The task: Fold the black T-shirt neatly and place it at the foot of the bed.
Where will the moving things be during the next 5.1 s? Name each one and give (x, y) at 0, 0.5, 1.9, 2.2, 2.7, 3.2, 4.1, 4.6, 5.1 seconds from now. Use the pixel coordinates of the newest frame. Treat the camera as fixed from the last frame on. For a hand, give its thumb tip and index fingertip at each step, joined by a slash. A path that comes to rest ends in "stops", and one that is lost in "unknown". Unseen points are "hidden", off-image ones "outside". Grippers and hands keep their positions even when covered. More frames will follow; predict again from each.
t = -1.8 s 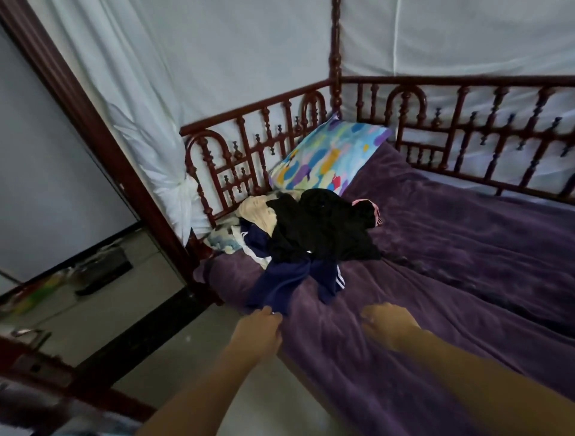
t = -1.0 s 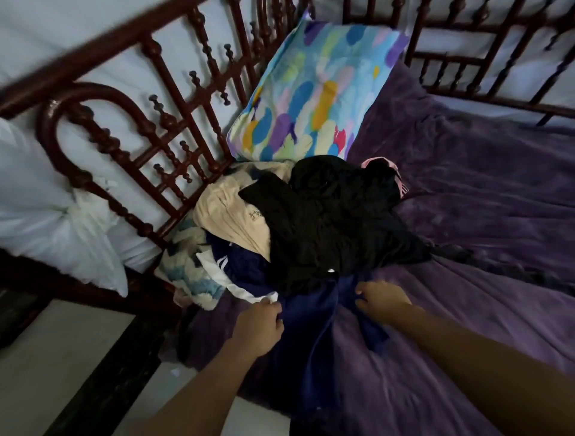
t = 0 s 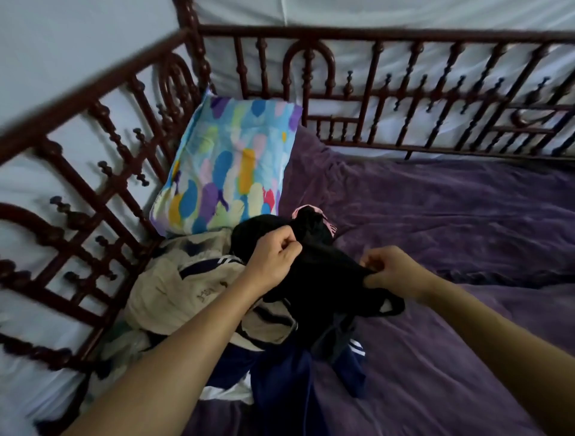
black T-shirt: (325, 288) (385, 296) (460, 281) (423, 314) (418, 331) (513, 399) (544, 413) (508, 396) (511, 381)
left hand: (296, 247)/(290, 254) (428, 245)/(385, 240) (460, 107)/(479, 144) (484, 158)/(378, 165) (428, 141)/(434, 149) outside (482, 324)/(475, 323) (427, 304)/(417, 301) (429, 297)/(414, 284)
right hand: (368, 286)/(367, 277) outside/(562, 201) outside outside outside outside outside (560, 306)/(556, 308) (544, 313)/(542, 294)

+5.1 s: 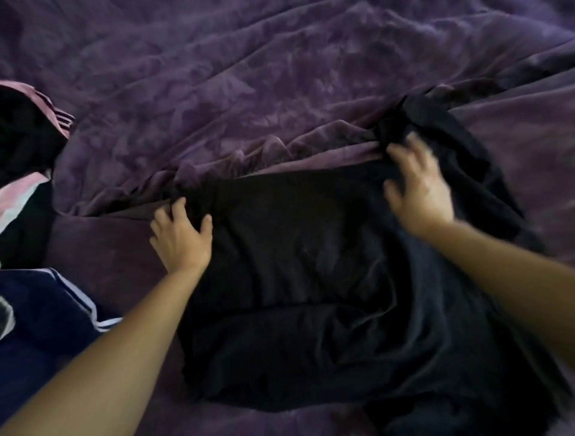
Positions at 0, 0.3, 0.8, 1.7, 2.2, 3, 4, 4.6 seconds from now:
black T-shirt: (346, 283) (358, 288) (368, 306) (367, 363) (354, 331) (382, 358) (337, 248) (352, 234)
left hand: (208, 216)/(181, 201) (226, 341)/(195, 324) (209, 435)/outside outside/(307, 427) (277, 410)/(280, 397) outside/(209, 419) (288, 245)/(280, 218) (361, 282)/(354, 249)
right hand: (388, 188)/(392, 153) (397, 311)/(398, 280) (439, 435)/(424, 408) outside (444, 417)/(478, 366) (530, 410)/(538, 390) (515, 228)/(522, 206) (504, 141)/(509, 137)

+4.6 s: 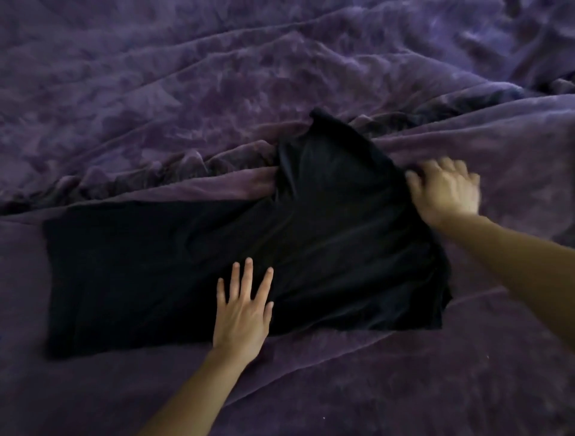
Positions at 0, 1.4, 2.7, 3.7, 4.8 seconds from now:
black T-shirt: (261, 256) (272, 273) (127, 292) outside (41, 295)
left hand: (269, 308)/(266, 272) (307, 250)/(313, 217) (185, 330)/(194, 298) (64, 352)/(57, 316) (111, 336)/(105, 285)
right hand: (410, 172)/(420, 169) (392, 243)/(406, 229) (272, 221)/(301, 194) (93, 282)/(75, 253) (167, 317)/(137, 285)

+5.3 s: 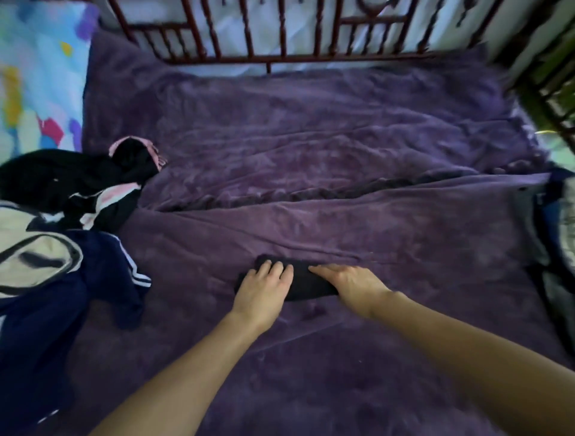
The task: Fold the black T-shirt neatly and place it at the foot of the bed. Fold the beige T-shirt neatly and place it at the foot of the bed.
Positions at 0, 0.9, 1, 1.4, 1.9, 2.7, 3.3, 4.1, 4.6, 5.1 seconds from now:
black T-shirt: (295, 280) outside outside outside outside outside stops
beige printed sleeveless T-shirt: (34, 254) (34, 254) (34, 254) (34, 254) (34, 254) (34, 254) (34, 254) (34, 254) outside outside
left hand: (271, 288)/(289, 258) outside outside outside outside outside outside outside outside outside
right hand: (339, 285)/(309, 261) outside outside outside outside (518, 365)/(484, 356) outside (62, 283)/(66, 277) (52, 262)/(81, 261) (67, 237)/(65, 229)

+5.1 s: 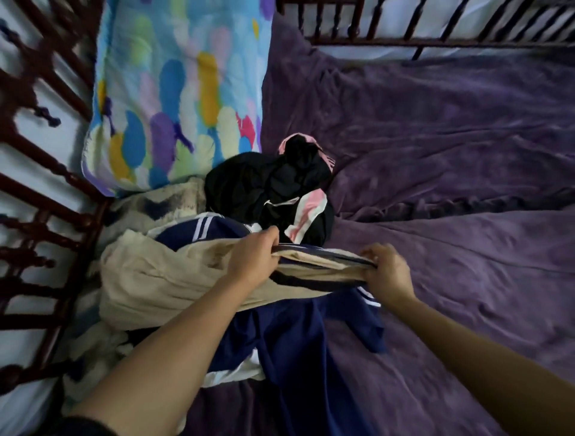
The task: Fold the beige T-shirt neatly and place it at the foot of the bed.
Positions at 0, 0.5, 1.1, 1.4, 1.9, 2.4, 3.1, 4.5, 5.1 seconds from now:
beige printed sleeveless T-shirt: (216, 274) (361, 292) outside outside hidden outside hidden outside outside
left hand: (275, 253)/(275, 247) (484, 192)/(412, 223) unknown
right hand: (366, 269)/(358, 259) outside unknown

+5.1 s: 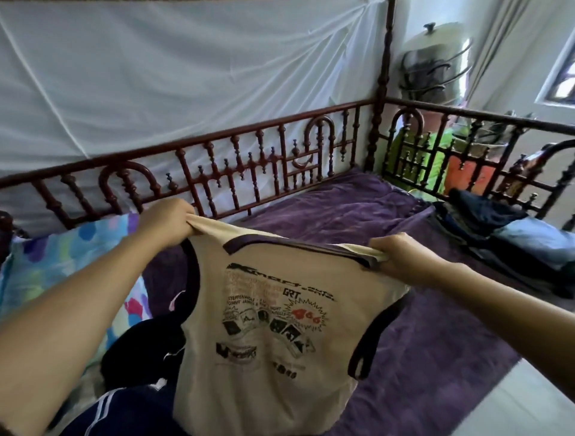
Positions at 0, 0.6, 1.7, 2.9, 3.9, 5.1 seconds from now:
beige printed sleeveless T-shirt: (274, 328) (383, 286) (382, 308) (388, 308) (394, 315) (375, 294)
left hand: (198, 226)/(189, 232) (350, 215)/(359, 214) (301, 308)/(291, 316) (378, 385)/(383, 392) (413, 414)/(395, 384) (311, 309)/(310, 309)
right hand: (368, 267)/(381, 265) (473, 279)/(476, 277) (368, 272)/(374, 276) (441, 329)/(459, 337) (466, 363)/(442, 334) (379, 262)/(379, 261)

